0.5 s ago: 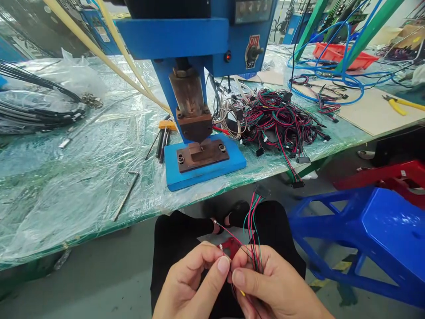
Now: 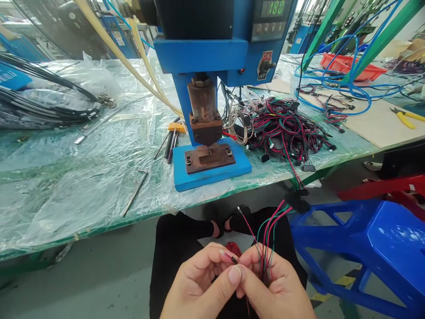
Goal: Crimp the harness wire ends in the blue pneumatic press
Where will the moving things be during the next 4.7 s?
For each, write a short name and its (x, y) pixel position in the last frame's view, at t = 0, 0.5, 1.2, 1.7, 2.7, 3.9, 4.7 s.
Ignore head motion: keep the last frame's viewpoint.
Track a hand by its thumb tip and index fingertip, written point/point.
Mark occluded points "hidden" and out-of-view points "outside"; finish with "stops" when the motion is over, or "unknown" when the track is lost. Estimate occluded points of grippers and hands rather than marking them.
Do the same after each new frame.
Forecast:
red, green and black wire harness: (264, 261) (258, 258) (256, 261) (248, 257) (238, 260) (252, 252) (256, 251)
left hand: (242, 266)/(239, 269) (223, 256)/(227, 258) (225, 250)/(221, 277) (221, 243)/(219, 266) (226, 255)/(225, 282) (226, 263)/(234, 257) unknown
right hand: (230, 263)/(235, 276) (232, 273)/(238, 281) (226, 277)/(233, 278) (237, 253)/(222, 279) (219, 271)/(227, 290) (234, 253)/(234, 272) (235, 253)/(235, 269)

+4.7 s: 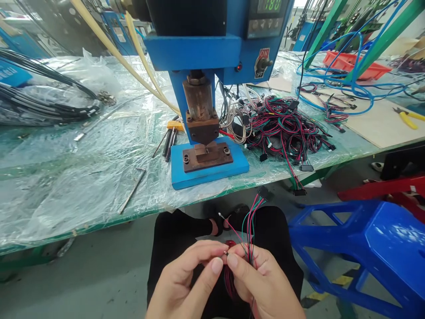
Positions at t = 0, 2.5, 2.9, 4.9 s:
red, green and black wire harness: (250, 251) (248, 263) (228, 255) (226, 266)
right hand: (229, 252)/(230, 267) (221, 253)/(205, 236) (208, 250)/(206, 267) unknown

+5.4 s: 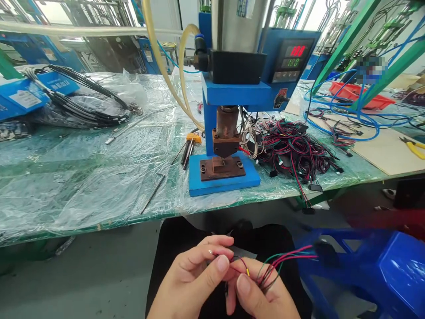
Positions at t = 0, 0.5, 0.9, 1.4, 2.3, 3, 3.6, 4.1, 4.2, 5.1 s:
red, green and black wire harness: (262, 276) (272, 268) (270, 266) (271, 264) (265, 271) (264, 289) (258, 290) (265, 282) stops
left hand: (228, 252)/(231, 258) (237, 262)/(242, 282) (229, 259)/(228, 252) (215, 250)/(216, 251) (224, 256)/(227, 259) (230, 262)/(226, 268) (219, 247)/(220, 254) (223, 259)/(219, 271) (233, 267)/(230, 276) (239, 269)/(235, 294)

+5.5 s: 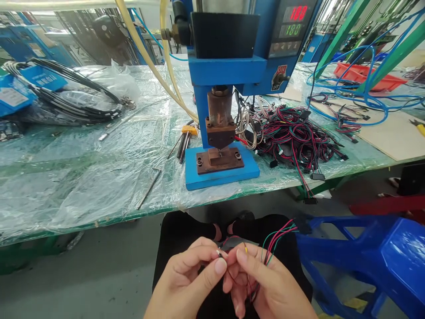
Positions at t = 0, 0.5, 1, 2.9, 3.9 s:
red, green and black wire harness: (263, 260) (266, 268) (264, 273) (266, 271) (258, 275)
left hand: (229, 258)/(231, 272) (224, 253)/(228, 261) (222, 254)/(225, 270) unknown
right hand: (238, 246)/(226, 267) (229, 255)/(233, 271) (228, 257)/(225, 273) (228, 257)/(227, 277) (229, 257)/(232, 279)

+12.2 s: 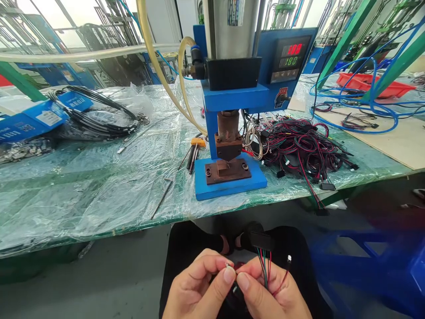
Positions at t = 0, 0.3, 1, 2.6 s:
red, green and black wire harness: hidden (260, 264) (249, 263) (265, 274)

